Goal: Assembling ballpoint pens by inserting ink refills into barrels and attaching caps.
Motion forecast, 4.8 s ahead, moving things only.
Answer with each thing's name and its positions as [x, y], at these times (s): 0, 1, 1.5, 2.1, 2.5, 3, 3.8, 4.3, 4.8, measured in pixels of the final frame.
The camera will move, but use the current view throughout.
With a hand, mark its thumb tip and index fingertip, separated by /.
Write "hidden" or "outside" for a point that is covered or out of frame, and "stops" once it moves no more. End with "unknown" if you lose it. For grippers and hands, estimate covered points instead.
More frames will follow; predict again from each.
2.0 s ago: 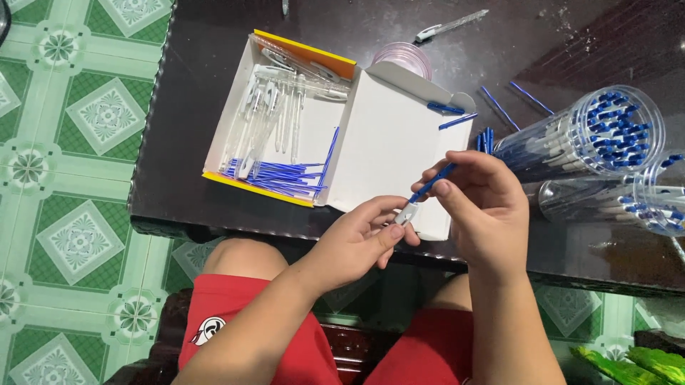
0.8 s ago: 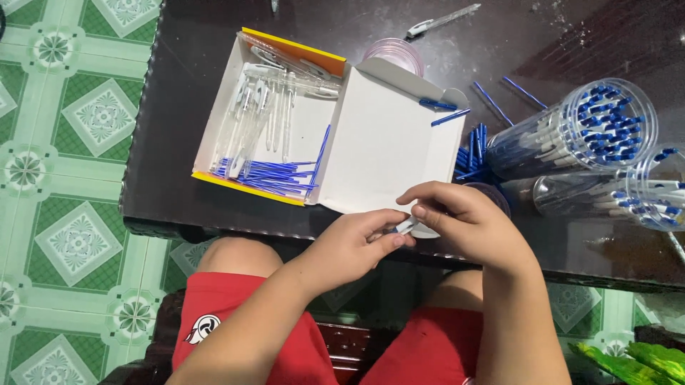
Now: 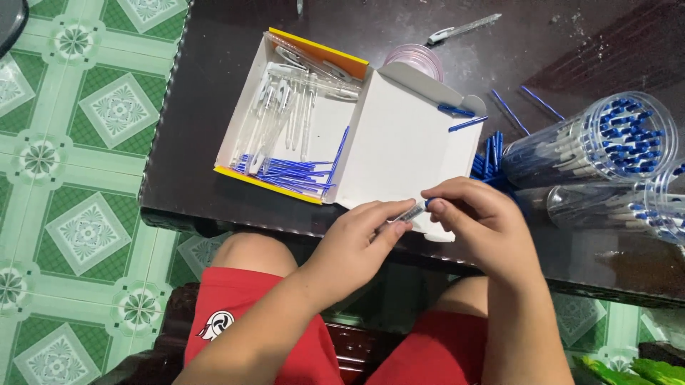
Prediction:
clear pen barrel with white clip: [270, 134] [270, 134] [270, 134] [270, 134] [270, 134] [270, 134] [255, 107] [277, 152] [257, 224]
left hand: [403, 222]/[415, 200] [407, 241]/[422, 240] [410, 254]/[421, 252] [412, 255]/[421, 254] [411, 257]/[419, 256] [359, 208]/[369, 203] [265, 143]/[277, 122] [275, 165]/[291, 148] [239, 265]/[239, 256]

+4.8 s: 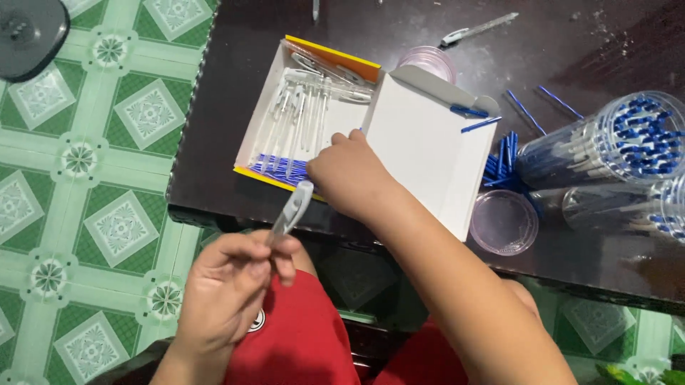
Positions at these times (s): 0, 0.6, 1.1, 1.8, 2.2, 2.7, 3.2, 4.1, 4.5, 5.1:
clear pen barrel with white clip: [281, 227] [401, 225] [424, 282] [433, 289] [436, 289] [434, 285] [431, 281] [431, 281] [429, 282] [408, 253]
thin blue ink refill: hidden [478, 238] [495, 224] hidden hidden hidden hidden [478, 241] [523, 229] [600, 251]
round translucent pink lid: [503, 222] [503, 222] [503, 222] [505, 219] [509, 218] [480, 217] [474, 208] [455, 207] [451, 212] [514, 233]
bunch of small metal springs: hidden hidden hidden hidden hidden [486, 191] [458, 188] [436, 205] [443, 210] [443, 210]
left hand: [264, 264]/[265, 256] [380, 240]/[419, 226] [420, 288]/[433, 281] [433, 297]/[440, 292] [433, 299]/[444, 293] [430, 295]/[439, 287] [427, 292]/[439, 283] [426, 292]/[438, 283] [421, 290]/[434, 281] [415, 265]/[429, 253]
right hand: [323, 180]/[325, 182] [480, 244]/[472, 222] [497, 229]/[493, 220] [477, 242]/[529, 197] [481, 245]/[531, 198] [463, 252]/[505, 197] [468, 245]/[487, 185] [482, 239]/[442, 220] [499, 222]/[483, 196] [539, 243]/[564, 228]

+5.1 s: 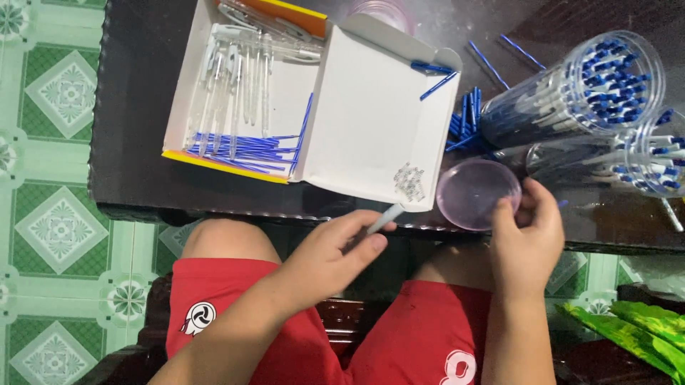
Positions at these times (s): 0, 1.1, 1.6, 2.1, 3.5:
thin blue ink refill: [560, 204] [451, 163] [469, 204] [440, 217] [445, 212]
round translucent pink lid: [478, 195] [464, 181] stops
single small metal spring: hidden [411, 173] [405, 212] [387, 219] hidden
left hand: [379, 240]/[393, 226] [386, 223]/[402, 210] [381, 225]/[400, 214] [388, 229]/[395, 227] [386, 226]/[394, 228]
right hand: [502, 202]/[526, 184] [419, 177]/[418, 170] [422, 213]/[414, 205] [399, 225]/[390, 212] [432, 207]/[420, 203]

